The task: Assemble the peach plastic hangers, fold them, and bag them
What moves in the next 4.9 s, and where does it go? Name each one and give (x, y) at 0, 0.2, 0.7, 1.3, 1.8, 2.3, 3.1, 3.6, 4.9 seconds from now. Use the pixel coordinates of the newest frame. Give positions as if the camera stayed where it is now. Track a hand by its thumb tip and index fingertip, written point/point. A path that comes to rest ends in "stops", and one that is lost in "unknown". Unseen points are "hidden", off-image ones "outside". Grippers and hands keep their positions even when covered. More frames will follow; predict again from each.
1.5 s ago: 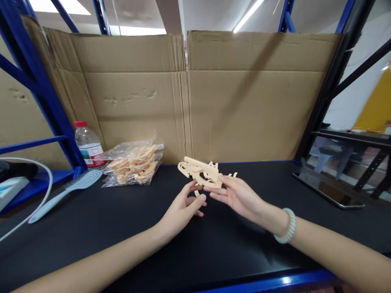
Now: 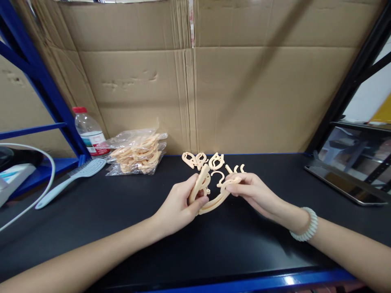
peach folding plastic hanger: (202, 191) (197, 186) (202, 183) (198, 226) (195, 236) (196, 234) (196, 202) (198, 203) (198, 190)
thin curved peach hanger piece: hidden hidden (241, 169) (248, 193) (249, 201) (261, 223) (246, 164) (246, 173) hidden
peach hanger arm piece: hidden hidden hidden hidden hidden hidden (206, 199) (207, 201) (247, 175)
left hand: (208, 197)/(206, 192) (205, 189)/(201, 184) (204, 189)/(200, 181) (218, 203)/(218, 210) (216, 207)/(209, 223) (219, 207)/(211, 223) (204, 183)/(209, 179) (202, 185)/(210, 178) (202, 178)/(206, 189)
right hand: (225, 188)/(229, 192) (227, 183)/(226, 184) (230, 181)/(233, 175) (224, 198)/(220, 201) (226, 202)/(219, 213) (229, 211)/(226, 221) (248, 172)/(242, 162) (246, 170)/(243, 167) (227, 197)/(227, 206)

